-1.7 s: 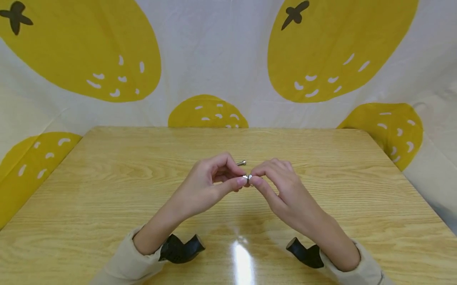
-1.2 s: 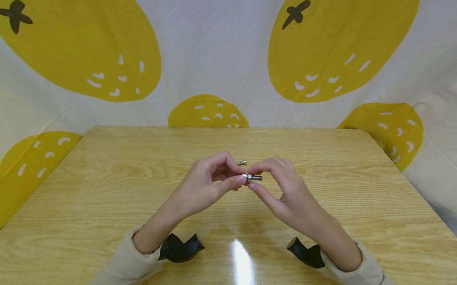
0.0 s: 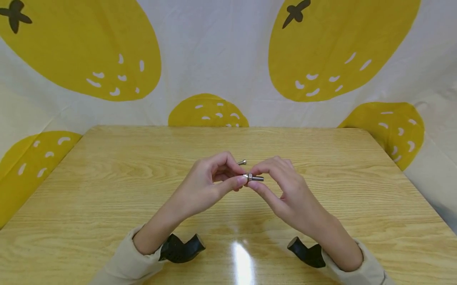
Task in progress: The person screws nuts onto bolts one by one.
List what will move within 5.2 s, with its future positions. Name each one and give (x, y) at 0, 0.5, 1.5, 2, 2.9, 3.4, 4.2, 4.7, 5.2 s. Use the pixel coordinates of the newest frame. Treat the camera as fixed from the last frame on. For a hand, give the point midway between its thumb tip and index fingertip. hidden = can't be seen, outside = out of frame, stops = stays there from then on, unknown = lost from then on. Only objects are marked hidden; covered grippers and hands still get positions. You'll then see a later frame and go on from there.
silver bolt: (254, 178) (254, 177) (255, 178) (255, 178) (254, 178) (244, 169) (195, 150) (189, 161) (187, 163)
silver hex nut: (250, 177) (249, 176) (250, 178) (249, 177) (249, 177) (239, 169) hidden hidden hidden
left hand: (244, 181) (244, 179) (245, 181) (244, 180) (244, 180) (235, 170) (189, 150) (182, 161) (181, 164)
right hand: (248, 183) (250, 180) (248, 181) (249, 182) (247, 181) (253, 173) (249, 175) (252, 180) (252, 181)

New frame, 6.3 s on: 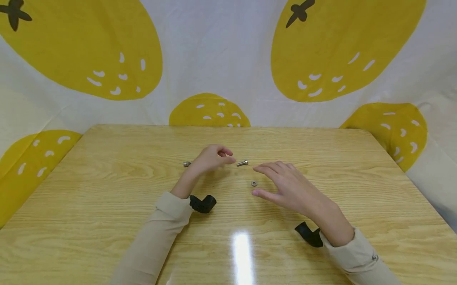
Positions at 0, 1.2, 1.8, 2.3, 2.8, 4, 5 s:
silver bolt: (243, 163) (245, 162) (242, 158) (238, 153) (229, 154) (226, 152) (229, 157)
left hand: (233, 158) (246, 164) (244, 160) (241, 148) (225, 151) stops

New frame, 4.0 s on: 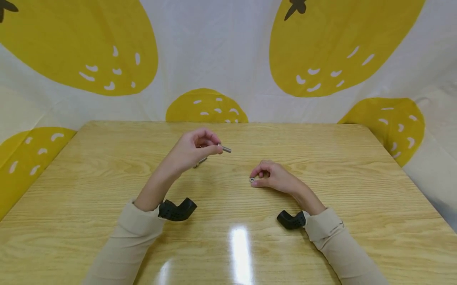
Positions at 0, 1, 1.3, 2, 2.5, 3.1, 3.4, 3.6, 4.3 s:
silver bolt: (224, 148) (227, 152) (231, 155) (243, 158) (244, 157) (245, 155) (246, 156) stops
silver hex nut: (252, 180) (257, 176) (261, 165) (254, 158) (252, 158) (254, 156) (254, 156) (253, 157) hidden
left hand: (219, 147) (222, 150) (226, 152) (236, 157) (237, 157) (239, 157) (239, 156) (239, 157) (240, 161)
right hand: (251, 182) (257, 178) (261, 168) (255, 160) (251, 159) (254, 160) (254, 160) (253, 161) (253, 165)

